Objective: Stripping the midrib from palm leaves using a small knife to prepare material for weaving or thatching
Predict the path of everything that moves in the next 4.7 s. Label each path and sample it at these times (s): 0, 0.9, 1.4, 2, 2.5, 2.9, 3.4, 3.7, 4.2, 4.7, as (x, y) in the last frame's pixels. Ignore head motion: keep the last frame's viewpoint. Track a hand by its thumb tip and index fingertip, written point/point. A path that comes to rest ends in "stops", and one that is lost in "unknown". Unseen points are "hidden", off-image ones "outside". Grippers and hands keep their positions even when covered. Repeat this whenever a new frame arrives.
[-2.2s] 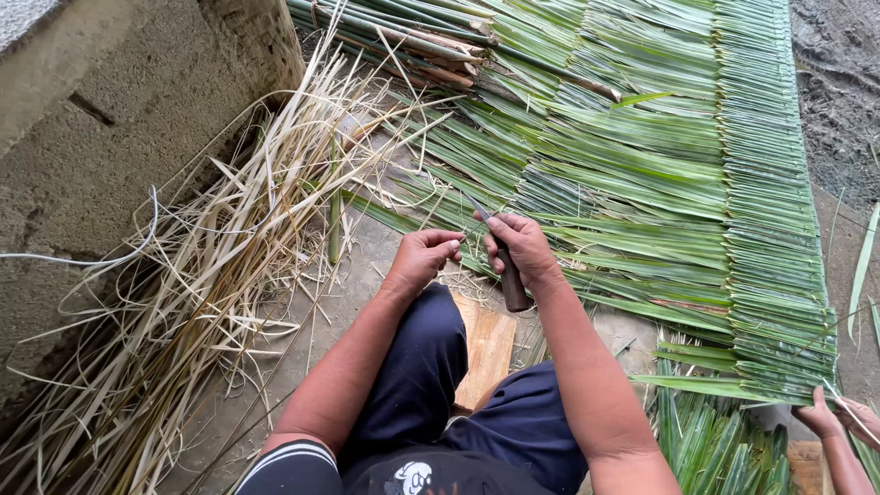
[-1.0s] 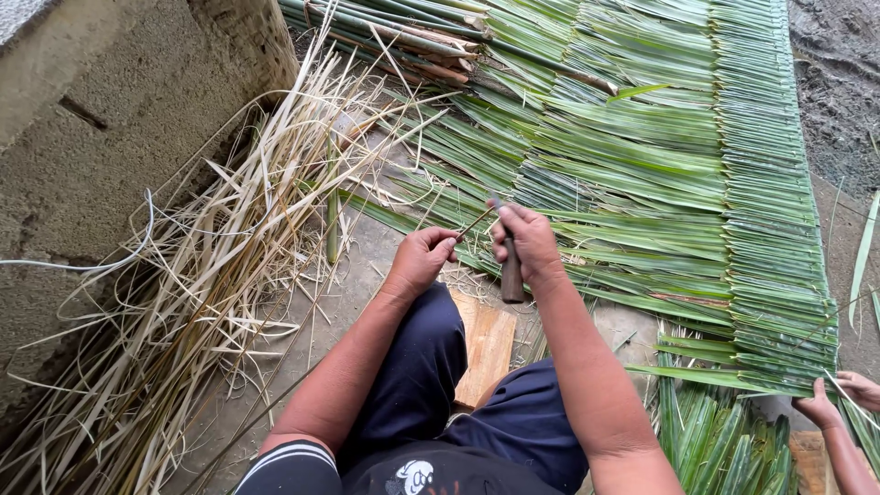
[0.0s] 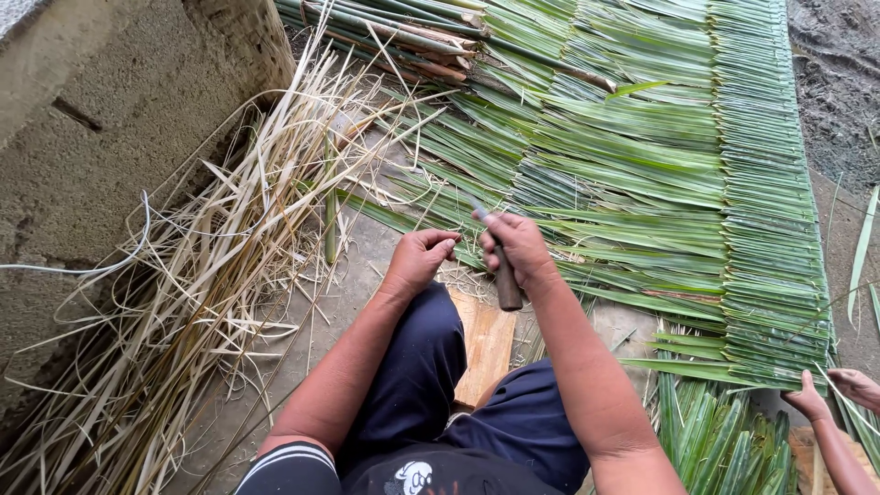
small knife with dark wooden handle: (502, 264) (494, 275) (509, 262) (487, 275) (504, 265) (550, 252) (489, 273) (497, 271) (498, 268) (547, 262)
right hand: (484, 219)/(479, 217) (466, 242)/(454, 233) (491, 219)/(482, 210) (463, 241)/(453, 225) (487, 220)/(484, 219) (546, 209)/(538, 201) (466, 234)/(463, 229) (473, 231)/(471, 226) (476, 229)/(476, 226) (532, 218)/(531, 212)

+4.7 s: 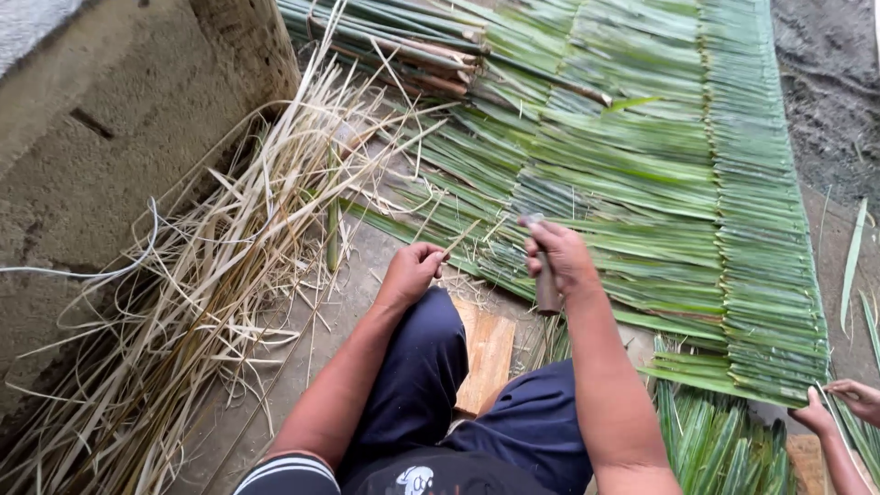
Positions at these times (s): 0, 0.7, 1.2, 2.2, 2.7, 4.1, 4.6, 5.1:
small knife with dark wooden handle: (543, 268) (498, 272) (483, 285) (493, 288) (501, 276) (497, 270) (515, 275) (511, 278)
long thin green plant strip: (451, 246) (453, 247) (454, 252) (454, 253) (455, 250) (452, 256) (460, 250) (481, 236)
left hand: (441, 254)/(449, 254) (444, 254)/(451, 253) (446, 254)/(454, 253) (446, 254)/(452, 252) (446, 257)/(451, 260) (448, 256)/(453, 250) (450, 257)/(456, 254) (481, 236)/(483, 230)
right hand: (528, 225)/(527, 219) (475, 234)/(474, 226) (458, 251)/(456, 243) (463, 253)/(455, 241) (473, 236)/(469, 236) (478, 232)/(476, 228) (497, 232)/(489, 216) (495, 238)/(485, 217)

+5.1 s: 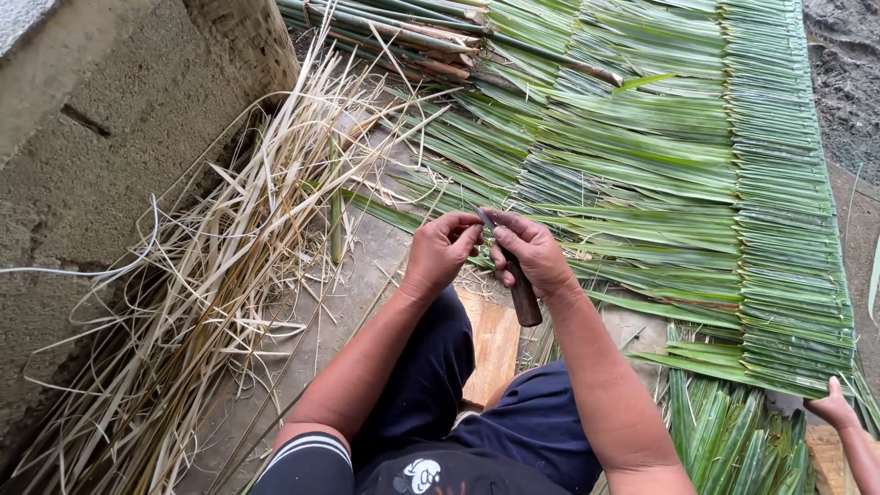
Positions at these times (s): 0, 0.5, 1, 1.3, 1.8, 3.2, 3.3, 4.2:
small knife with dark wooden handle: (513, 271) (519, 277) (530, 283) (597, 234) (515, 282) (542, 279) (526, 284) (512, 285)
long thin green plant strip: (483, 228) (486, 237) (486, 253) (481, 284) (482, 237) (487, 230) (491, 230) (480, 245)
left hand: (482, 228)/(484, 222) (484, 237)/(484, 244) (490, 258)/(484, 261) (484, 285)/(482, 287) (480, 239)/(484, 235) (480, 230)/(485, 231) (485, 232)/(488, 233) (481, 241)/(476, 250)
right hand: (496, 230)/(486, 209) (500, 245)/(484, 219) (510, 261)/(493, 242) (604, 192)/(595, 162) (501, 244)/(490, 214) (528, 236)/(523, 206) (508, 244)/(502, 216) (495, 251)/(482, 228)

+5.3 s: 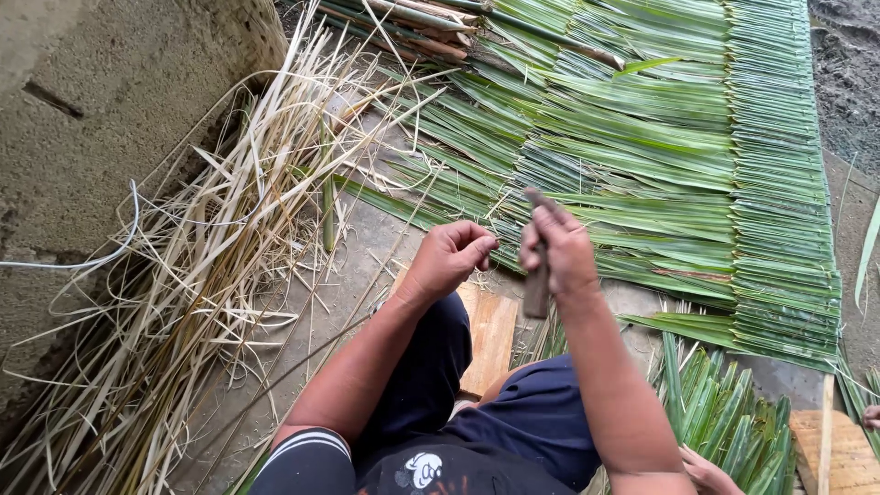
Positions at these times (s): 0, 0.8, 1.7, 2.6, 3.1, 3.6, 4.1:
small knife with dark wooden handle: (538, 261) (517, 298) hidden (523, 237) (524, 239) (518, 246) (511, 253)
long thin green plant strip: (492, 239) (367, 212) (500, 227) (502, 240) (506, 248) (505, 255) (501, 262)
left hand: (492, 241)/(497, 244) (376, 209)/(373, 207) (494, 234)/(496, 232) (500, 245)/(500, 241) (501, 254)/(504, 251) (499, 261)/(507, 256) (494, 270)/(502, 263)
right hand: (538, 210)/(530, 189) (488, 281)/(493, 281) (510, 220)/(499, 241) (508, 238)/(508, 256) (504, 248)/(515, 261) (504, 253)/(516, 266) (500, 264)/(515, 273)

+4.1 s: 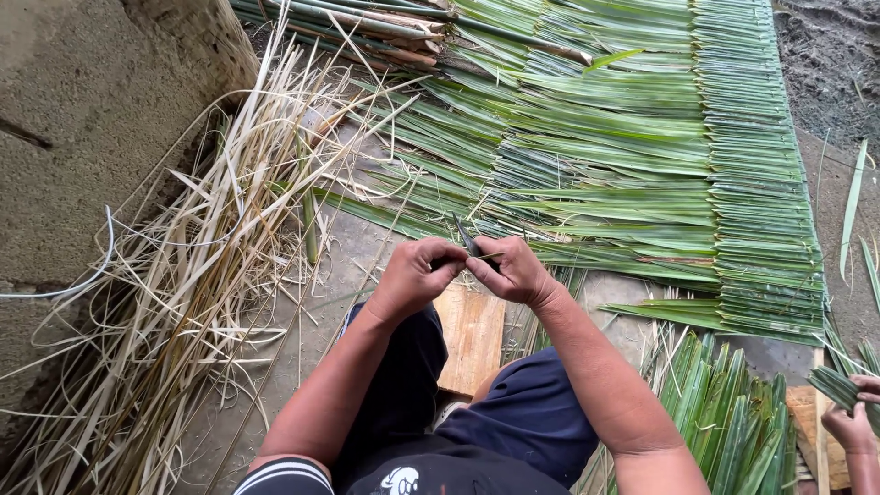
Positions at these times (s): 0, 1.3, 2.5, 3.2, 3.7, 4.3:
small knife with dark wooden handle: (474, 247) (478, 251) hidden (453, 321) stops
long thin green plant strip: (469, 257) (470, 257) (404, 203) (503, 260) (496, 225) (492, 219)
left hand: (462, 265)/(469, 258) (463, 265)/(468, 259) (410, 207)/(414, 198) (503, 260)/(506, 248) (491, 242)/(499, 231) (478, 230)/(491, 215)
right hand: (468, 259)/(484, 267) (471, 257)/(495, 271) (440, 309)/(446, 313) (521, 245)/(511, 230) (508, 215)/(502, 208) (505, 210)/(506, 204)

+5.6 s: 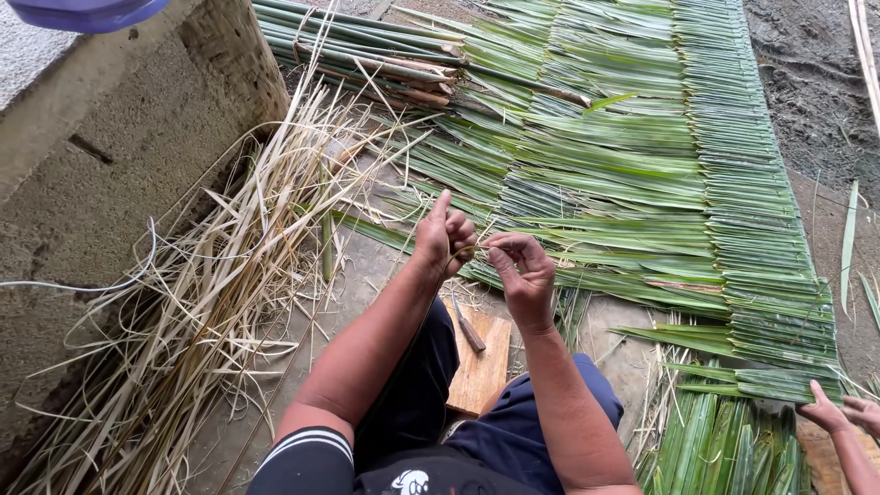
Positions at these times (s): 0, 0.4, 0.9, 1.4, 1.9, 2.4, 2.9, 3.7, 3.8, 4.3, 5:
long thin green plant strip: (476, 247) (467, 247) (455, 267) (472, 248) (464, 254) (464, 251) (466, 247) (471, 248) (470, 251) (487, 253) (472, 263)
left hand: (449, 189)/(448, 228) (460, 193)/(458, 228) (441, 188)/(447, 222) (479, 184)/(477, 231) (438, 178)/(452, 218) (432, 176)/(448, 218) (446, 188)/(454, 228) (452, 189)/(464, 231) (439, 189)/(454, 228) (454, 175)/(460, 217) (457, 170)/(458, 213)
right hand: (488, 246)/(491, 247) (463, 255)/(465, 252) (448, 282)/(454, 274) (452, 273)/(458, 267) (454, 268)/(456, 259) (455, 261)/(458, 251) (462, 256)/(468, 248) (467, 254)/(475, 246) (463, 258)/(471, 248) (474, 264)/(481, 254) (450, 276)/(458, 265)

